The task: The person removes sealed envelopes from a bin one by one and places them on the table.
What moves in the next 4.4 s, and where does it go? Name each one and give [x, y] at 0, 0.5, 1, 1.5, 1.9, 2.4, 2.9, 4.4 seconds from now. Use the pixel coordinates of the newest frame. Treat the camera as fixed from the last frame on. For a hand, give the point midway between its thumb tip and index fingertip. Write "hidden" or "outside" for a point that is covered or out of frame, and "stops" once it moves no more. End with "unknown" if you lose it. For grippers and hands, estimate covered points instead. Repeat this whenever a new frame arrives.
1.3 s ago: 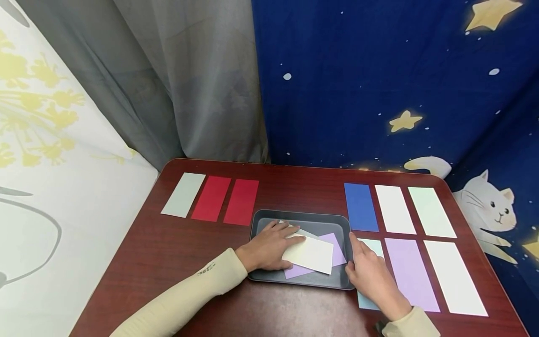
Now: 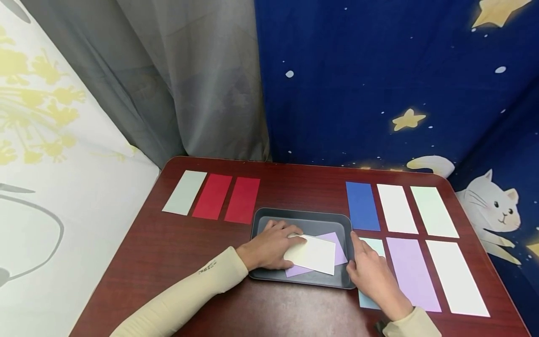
cream envelope: [303, 252] [302, 251] [300, 246] [297, 241] [291, 237] [280, 233] [269, 231] [236, 240]
left hand: [296, 254] [295, 254] [292, 251] [289, 247] [283, 243] [273, 238] [263, 236] [238, 239]

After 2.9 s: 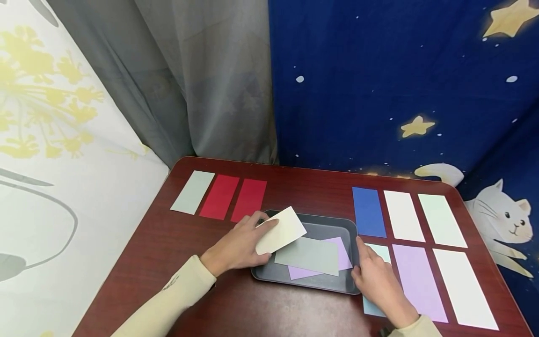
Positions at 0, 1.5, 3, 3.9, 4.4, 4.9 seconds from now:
cream envelope: [275, 232] [243, 240] [234, 245] [232, 256] [230, 260] [229, 261]
left hand: [269, 238] [245, 240] [232, 244] [229, 253] stops

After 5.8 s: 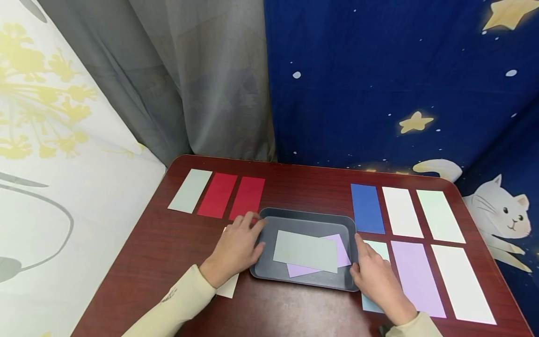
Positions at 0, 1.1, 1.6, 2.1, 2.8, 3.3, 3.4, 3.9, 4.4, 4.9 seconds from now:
gray-green envelope: [306, 252] [306, 251] [305, 251] [306, 250] [304, 248] [301, 247] [301, 246] [299, 244] [294, 241] [287, 240]
left hand: [259, 233] [303, 255] [302, 256] [302, 256] [301, 255] [298, 253] [299, 253] [297, 251] [292, 247] [284, 246]

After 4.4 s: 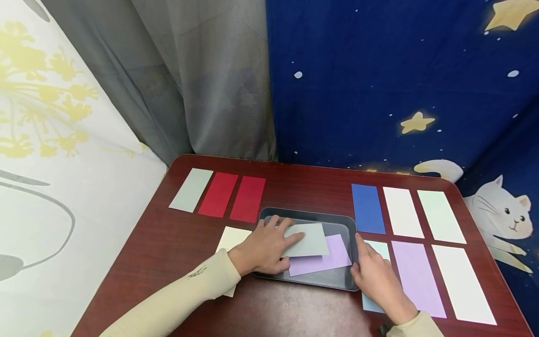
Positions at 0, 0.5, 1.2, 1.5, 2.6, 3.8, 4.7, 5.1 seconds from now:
gray-green envelope: [295, 241] [288, 239] [277, 233] [266, 232] [221, 237] [195, 247] stops
left hand: [293, 247] [285, 245] [273, 240] [262, 237] [222, 239] [196, 246] [204, 241] [224, 231]

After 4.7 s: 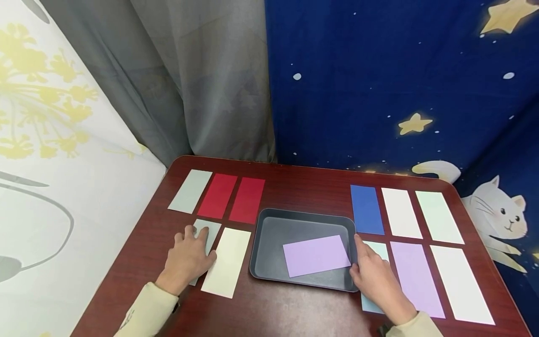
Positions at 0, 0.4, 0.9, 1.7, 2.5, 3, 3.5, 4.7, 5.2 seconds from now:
lavender envelope: [316, 256] [316, 256] [316, 256] [316, 256] [317, 255] [316, 254] [312, 250] [302, 241] [294, 238]
left hand: [203, 242] [224, 232] [261, 229] [301, 250] [310, 260] [307, 258] [306, 256] [293, 246] [286, 244]

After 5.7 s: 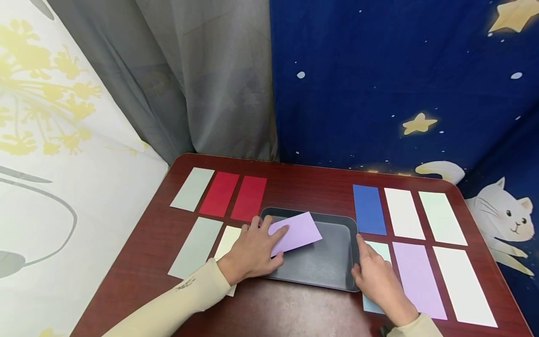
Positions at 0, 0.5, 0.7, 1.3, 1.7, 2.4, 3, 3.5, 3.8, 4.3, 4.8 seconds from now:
lavender envelope: [288, 234] [276, 232] [271, 231] [251, 231] [238, 233] [221, 235] [213, 236] [209, 235] [207, 235] [202, 236] [197, 235]
left hand: [280, 241] [267, 238] [261, 238] [242, 238] [229, 240] [213, 241] [204, 240] [201, 240] [200, 240] [195, 241] [190, 240]

